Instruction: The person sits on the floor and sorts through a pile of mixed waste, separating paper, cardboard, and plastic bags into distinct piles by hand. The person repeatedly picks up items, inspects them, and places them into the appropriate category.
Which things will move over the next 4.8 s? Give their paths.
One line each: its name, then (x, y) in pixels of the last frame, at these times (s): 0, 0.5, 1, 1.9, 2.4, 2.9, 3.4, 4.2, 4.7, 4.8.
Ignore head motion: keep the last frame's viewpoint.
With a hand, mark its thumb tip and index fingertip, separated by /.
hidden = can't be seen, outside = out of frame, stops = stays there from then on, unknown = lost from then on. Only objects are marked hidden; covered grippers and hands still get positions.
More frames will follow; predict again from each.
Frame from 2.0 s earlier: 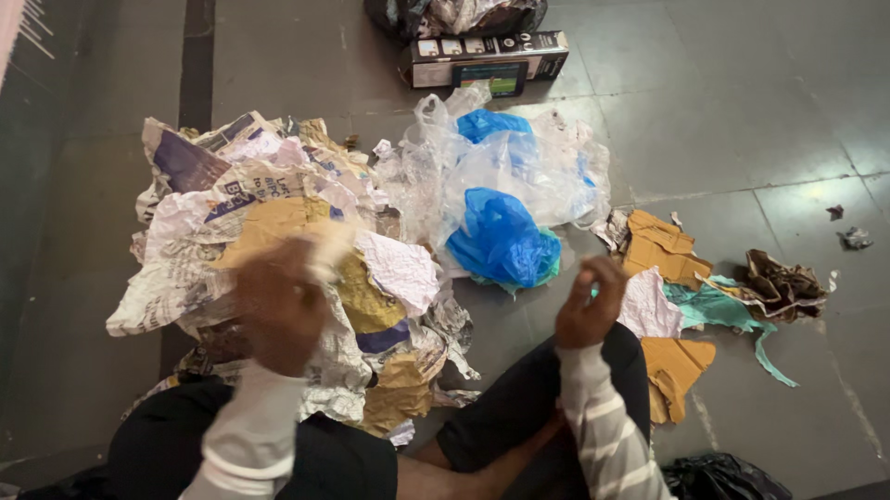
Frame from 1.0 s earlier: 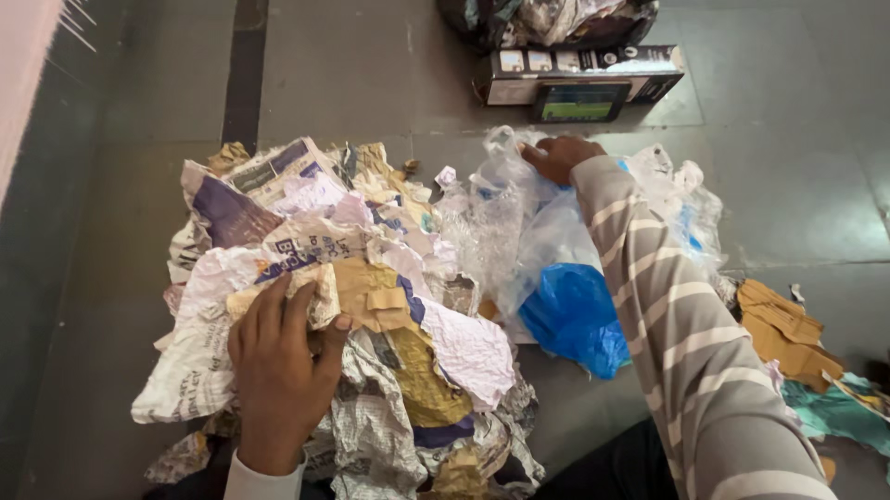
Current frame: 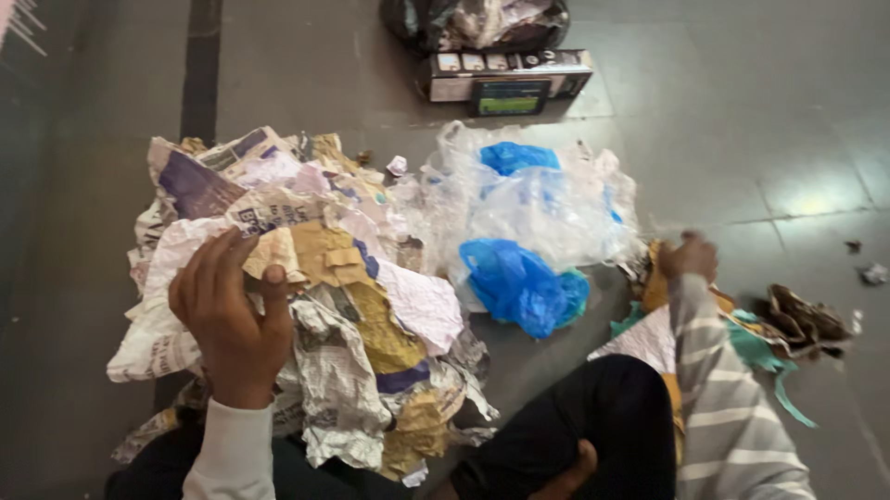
beige paper scrap: (275, 254) (275, 251) (248, 250) (250, 259) hidden hidden hidden hidden hidden hidden
crumpled newspaper sheet: (636, 265) (627, 282) (657, 300) (472, 380) (266, 325) (281, 347) stops
corrugated cardboard piece: (655, 285) (655, 285) (655, 285) (655, 285) (594, 281) (606, 275) (575, 302) (243, 295) (244, 282) (244, 282)
small crumpled off-white paper: hidden hidden hidden (571, 339) (571, 339) (571, 339) (571, 339) (571, 339) (575, 327) (581, 321)
left hand: (275, 265)/(254, 243) (290, 267)/(270, 249) (302, 279)/(291, 261) (460, 377)/(464, 338) (225, 316)/(222, 259) (184, 283)/(139, 250) (416, 339)/(408, 307) (230, 282)/(159, 260) (213, 286)/(164, 268) (220, 289)/(185, 276)
right hand: (664, 237)/(685, 232) (636, 276)/(642, 271) (649, 301)/(665, 292) (425, 445)/(417, 439) (590, 290)/(617, 266) (601, 286)/(615, 287) (589, 330)/(586, 316) (575, 324)/(618, 276) (586, 308)/(588, 304) (591, 304)/(597, 299)

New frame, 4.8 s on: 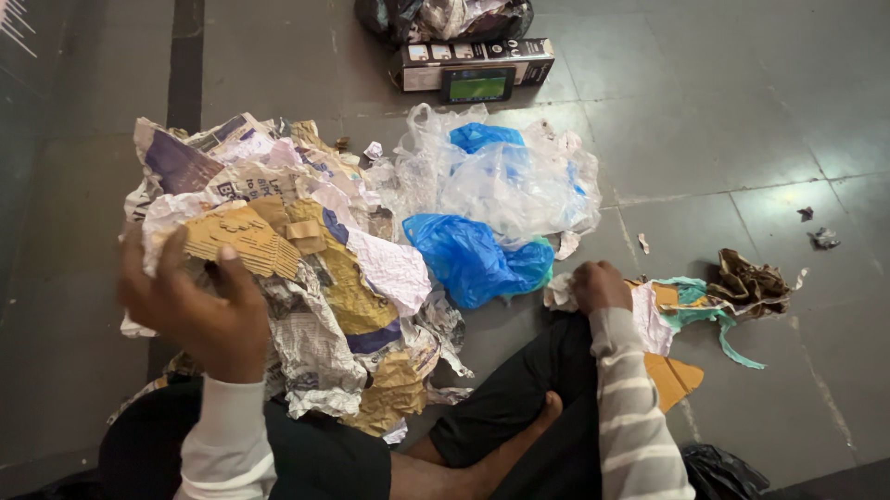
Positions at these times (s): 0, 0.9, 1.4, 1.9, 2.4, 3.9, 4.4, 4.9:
small crumpled off-white paper: (560, 292) (466, 348) (237, 247) (258, 177) stops
torn brown cardboard piece: hidden (481, 318) (477, 334) (337, 305) (331, 314) stops
black and silver packaging piece: hidden (544, 293) (544, 293) (544, 293) (544, 293) (517, 318) (505, 334) (478, 348)
small brown paper scrap: (576, 286) (576, 286) (576, 286) (576, 286) (576, 286) hidden hidden (512, 326)
left hand: (217, 250)/(184, 237) (456, 342)/(465, 321) (254, 248)/(213, 219) (188, 246)/(126, 223) (179, 245)/(131, 225) (262, 254)/(258, 238) (267, 258)/(265, 243) (454, 347)/(442, 300)
right hand: (573, 279)/(578, 274) (493, 345)/(497, 341) (514, 315)/(512, 305) (391, 278)/(395, 260) (582, 248)/(600, 232) (531, 328)/(535, 291) (519, 345)/(526, 319) (503, 340)/(504, 324)

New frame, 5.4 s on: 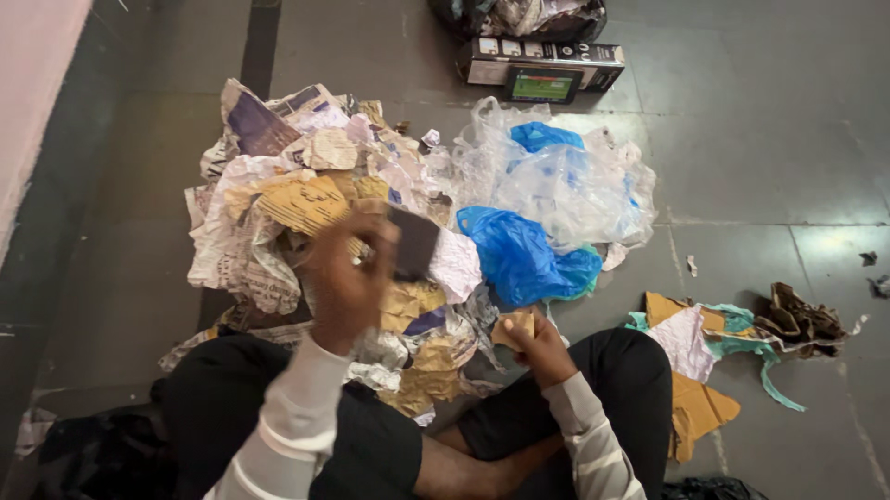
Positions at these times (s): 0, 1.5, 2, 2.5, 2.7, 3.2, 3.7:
small brown paper scrap: (513, 328) (464, 292) stops
flat orange-brown cardboard strip: (674, 310) (657, 276) (649, 279) (448, 278) (340, 224) (334, 207) (334, 207)
pale pink paper sheet: (683, 342) (683, 342) (683, 342) (683, 342) (648, 290) (638, 287) (696, 267)
torn teal plastic bag: (734, 333) (708, 289) (700, 251) stops
left hand: (390, 233)/(382, 225) (348, 221)/(332, 213) (456, 286)/(450, 262) (439, 277)/(428, 249) (338, 228)/(294, 197) (300, 210)/(227, 179) (384, 244)/(361, 216)
right hand: (509, 322)/(505, 318) (648, 278)/(654, 275) (618, 297)/(632, 289) (563, 296)/(598, 278) (627, 268)/(675, 252) (593, 301)/(643, 281) (677, 280)/(681, 284)

